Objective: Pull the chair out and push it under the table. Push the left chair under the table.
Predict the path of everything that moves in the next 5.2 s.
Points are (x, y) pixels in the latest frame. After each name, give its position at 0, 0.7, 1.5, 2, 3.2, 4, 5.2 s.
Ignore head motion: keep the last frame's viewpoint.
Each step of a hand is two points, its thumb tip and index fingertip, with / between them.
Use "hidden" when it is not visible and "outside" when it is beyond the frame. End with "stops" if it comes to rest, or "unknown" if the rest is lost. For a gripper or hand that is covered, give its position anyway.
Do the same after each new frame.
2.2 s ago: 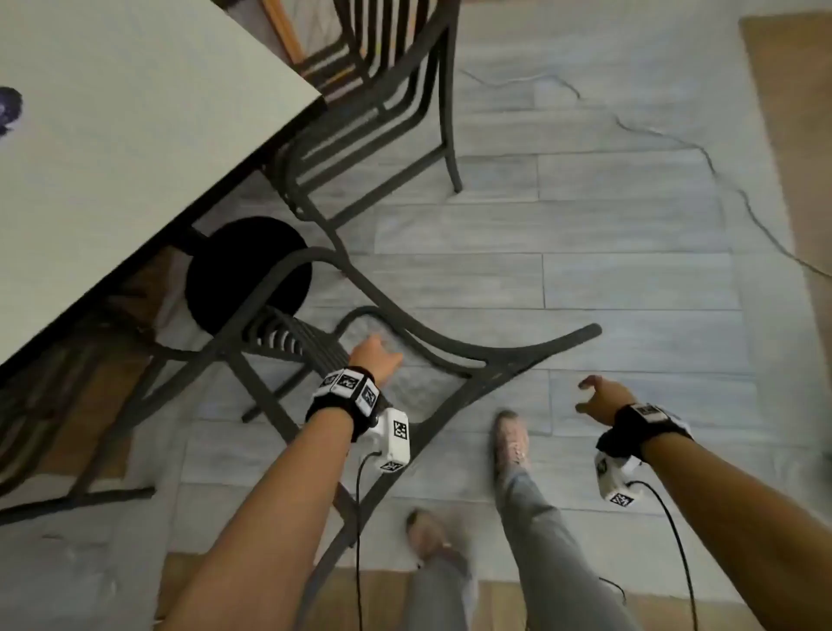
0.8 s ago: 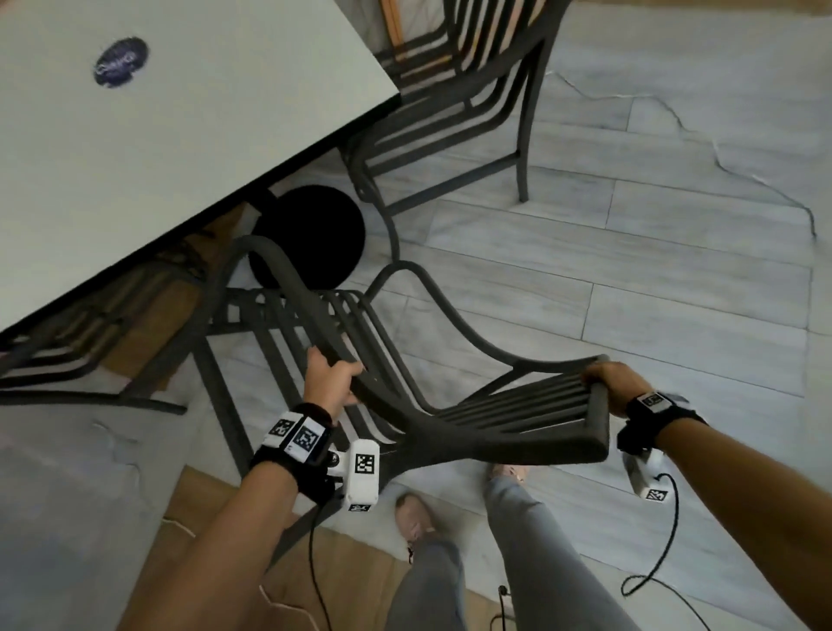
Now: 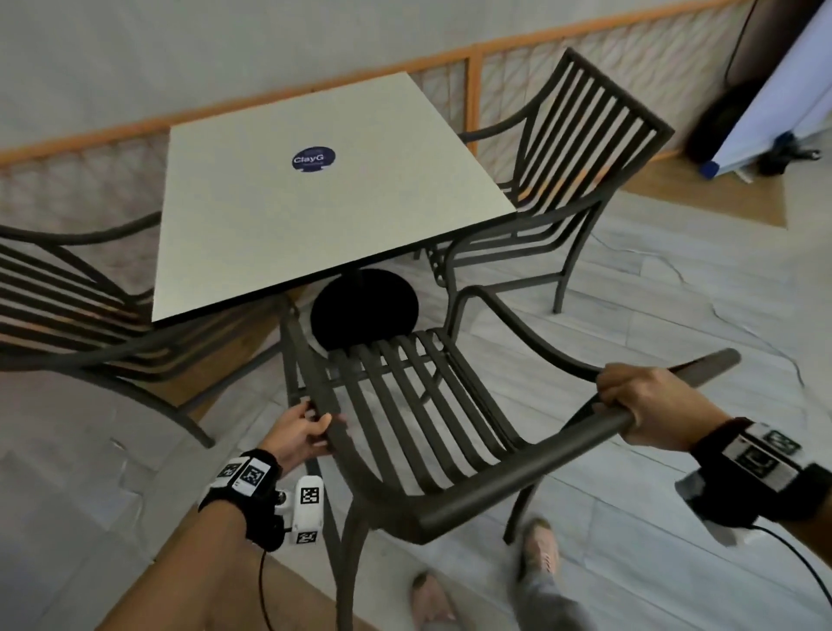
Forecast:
dark slatted metal armchair: (442, 429) (400, 466) (398, 454) (393, 428) (382, 381) (372, 361) (417, 389)
dark slatted metal armchair: (110, 332) (110, 332) (110, 332) (110, 332) (110, 332) (110, 332) (141, 312)
left hand: (329, 422)/(337, 408) (286, 450)/(284, 440) (299, 427)/(279, 425) (366, 565)/(377, 497) (316, 466)/(354, 442) (241, 489)/(254, 460) outside
right hand: (618, 417)/(623, 421) (478, 522)/(480, 522) (427, 504)/(430, 502) (425, 510)/(423, 483) (407, 430)/(417, 424) (290, 445)/(297, 421) (137, 348)/(142, 326)

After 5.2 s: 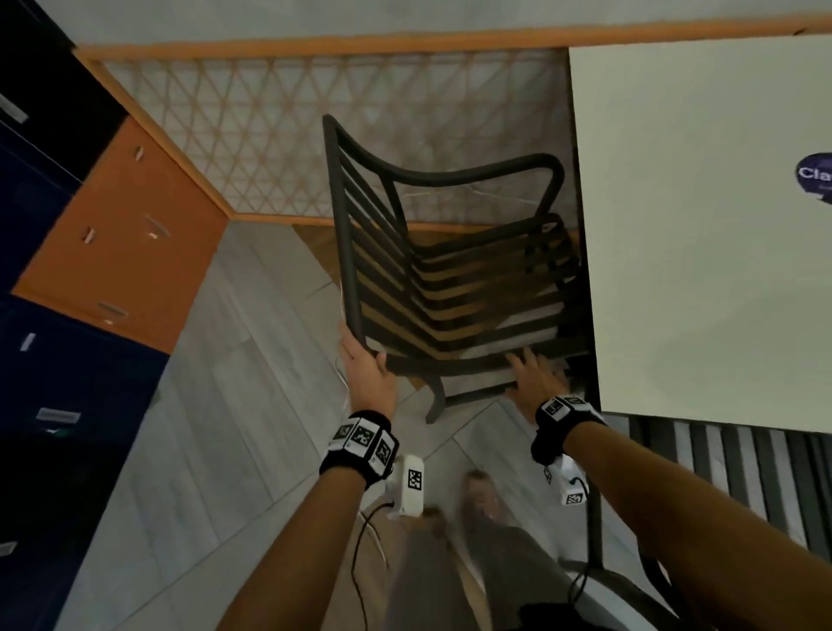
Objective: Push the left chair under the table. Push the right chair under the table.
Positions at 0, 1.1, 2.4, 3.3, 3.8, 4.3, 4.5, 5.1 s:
dark slatted metal armchair: (435, 280) (452, 226) (468, 217) hidden hidden hidden hidden hidden
left hand: (382, 356)/(342, 323) (367, 252)/(350, 209) (456, 299)/(444, 257) outside outside outside outside outside
right hand: (506, 388)/(509, 355) (504, 312)/(506, 302) (537, 356)/(537, 352) outside outside outside outside outside

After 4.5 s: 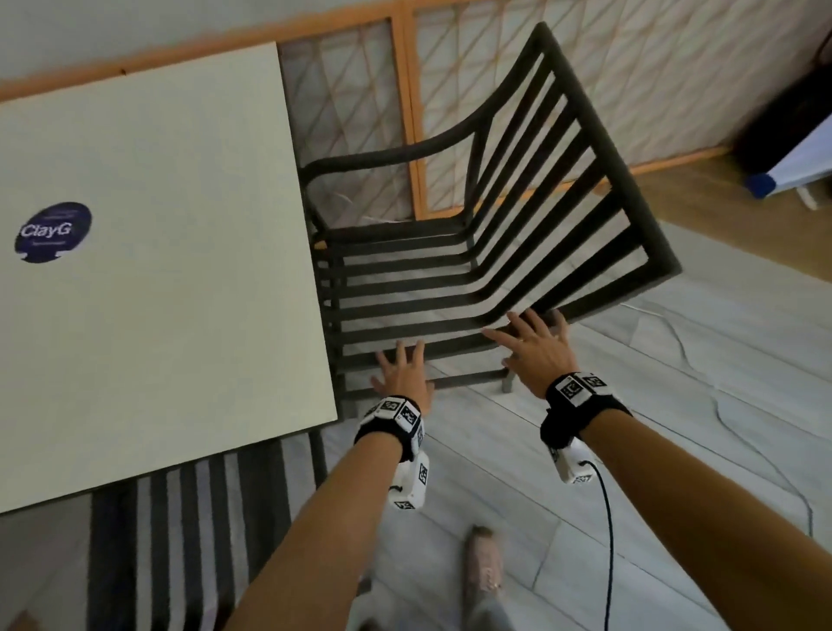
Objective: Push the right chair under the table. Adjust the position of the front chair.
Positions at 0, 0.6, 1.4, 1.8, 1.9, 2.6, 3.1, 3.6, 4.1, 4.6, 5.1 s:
dark slatted metal armchair: (202, 546) (202, 546) (202, 546) (202, 546) (202, 546) (202, 546) (202, 546) (202, 546) (205, 529) (210, 527) (205, 543)
dark slatted metal armchair: (474, 247) (477, 238) (460, 226) (458, 226) (453, 227) (455, 227) (453, 236) stops
left hand: (429, 384)/(423, 341) (402, 357)/(424, 313) (398, 330)/(409, 306) (408, 333)/(412, 314) (402, 331)/(407, 313) (392, 333)/(396, 313) (412, 390)/(400, 354) outside outside outside outside
right hand: (503, 365)/(485, 330) (505, 326)/(473, 303) (487, 300)/(458, 283) (490, 303)/(460, 288) (486, 304)/(454, 287) (470, 306)/(447, 286) (452, 347)/(435, 337) outside outside outside outside

